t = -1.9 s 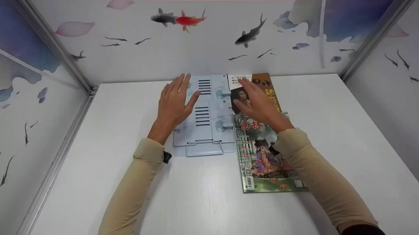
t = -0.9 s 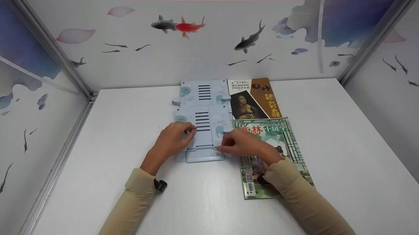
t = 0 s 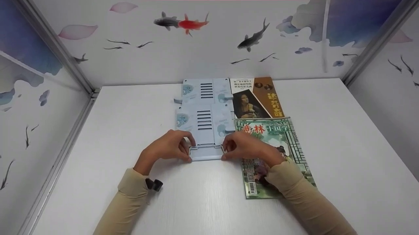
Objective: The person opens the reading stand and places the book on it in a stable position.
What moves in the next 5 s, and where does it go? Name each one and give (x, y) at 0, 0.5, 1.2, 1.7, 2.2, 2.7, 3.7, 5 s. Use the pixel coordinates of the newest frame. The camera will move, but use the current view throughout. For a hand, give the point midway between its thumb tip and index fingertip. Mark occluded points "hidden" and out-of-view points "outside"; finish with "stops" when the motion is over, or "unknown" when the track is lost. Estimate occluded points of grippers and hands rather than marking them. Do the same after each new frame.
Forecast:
left hand: (196, 155) (196, 154) (194, 157) (196, 157) (193, 130) (180, 124) (182, 124) (177, 114)
right hand: (226, 156) (227, 155) (227, 156) (227, 156) (230, 130) (234, 128) (235, 127) (240, 121)

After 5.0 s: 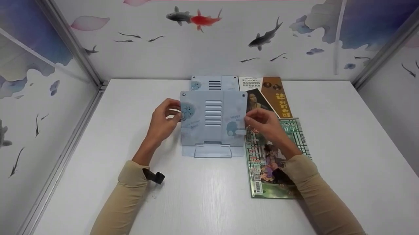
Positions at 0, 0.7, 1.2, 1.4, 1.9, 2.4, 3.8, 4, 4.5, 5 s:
light blue folding reading stand: (213, 119) (207, 128) (202, 130) (200, 130) (196, 129) stops
left hand: (185, 110) (183, 106) (184, 103) (186, 100) (189, 90) (191, 88) stops
right hand: (248, 119) (239, 143) (225, 153) (223, 156) (208, 155) (212, 149) (226, 143) (226, 143) (225, 143) (222, 143)

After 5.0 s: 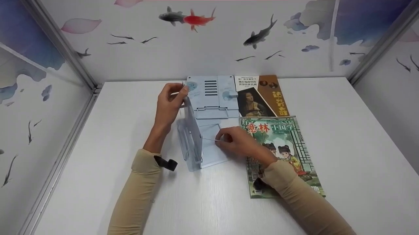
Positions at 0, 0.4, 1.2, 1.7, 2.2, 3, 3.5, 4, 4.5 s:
light blue folding reading stand: (194, 129) (197, 128) (205, 127) (204, 128) (204, 127) (200, 126) (191, 125) (177, 126) (170, 123)
left hand: (189, 89) (197, 87) (210, 87) (205, 94) (197, 107) (185, 112) (168, 117) (151, 130) (146, 132)
right hand: (220, 143) (222, 142) (221, 142) (222, 154) (216, 156) (226, 148) (222, 142) (212, 134) (206, 122)

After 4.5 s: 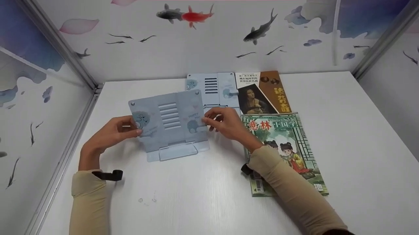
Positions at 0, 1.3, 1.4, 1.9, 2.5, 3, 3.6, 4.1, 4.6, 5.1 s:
light blue folding reading stand: (170, 122) (172, 112) stops
green illustrated magazine: (280, 150) (280, 150) (280, 150) (279, 152) (279, 151) (280, 150) (277, 145) (268, 133) (254, 115) (237, 103)
left hand: (146, 132) (212, 114) (223, 116) (247, 131) (249, 135) (255, 143) (254, 136) (245, 122) (229, 109) (211, 101)
right hand: (206, 121) (280, 121) (285, 123) (296, 127) (298, 135) (298, 134) (296, 129) (293, 116) (279, 127) (270, 116)

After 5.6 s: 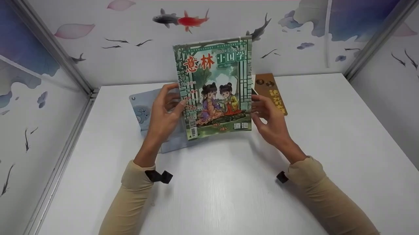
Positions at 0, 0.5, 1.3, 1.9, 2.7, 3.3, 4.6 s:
light blue folding reading stand: (209, 93) (209, 93) (209, 93) (209, 93) (209, 93) (209, 93) (266, 110)
green illustrated magazine: (216, 90) (216, 88) (214, 87) (215, 88) (217, 112) stops
left hand: (188, 94) (186, 95) (187, 94) (186, 95) (188, 113) (197, 101) (281, 149)
right hand: (253, 107) (254, 107) (254, 105) (253, 105) (253, 119) (263, 123) (282, 139)

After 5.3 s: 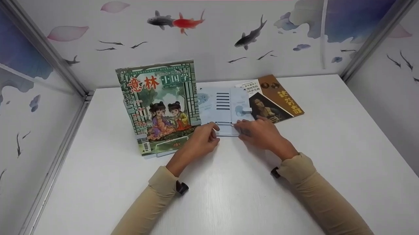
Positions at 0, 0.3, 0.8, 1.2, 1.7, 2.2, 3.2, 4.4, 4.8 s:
light blue folding reading stand: (223, 106) (226, 107) (242, 109) (244, 110) (242, 117) stops
left hand: (223, 136) (222, 136) (225, 137) (228, 138) (230, 144) (228, 146) (227, 126) (225, 121) (226, 122)
right hand: (241, 132) (245, 135) (258, 139) (257, 138) (257, 140) (259, 144) (267, 119) stops

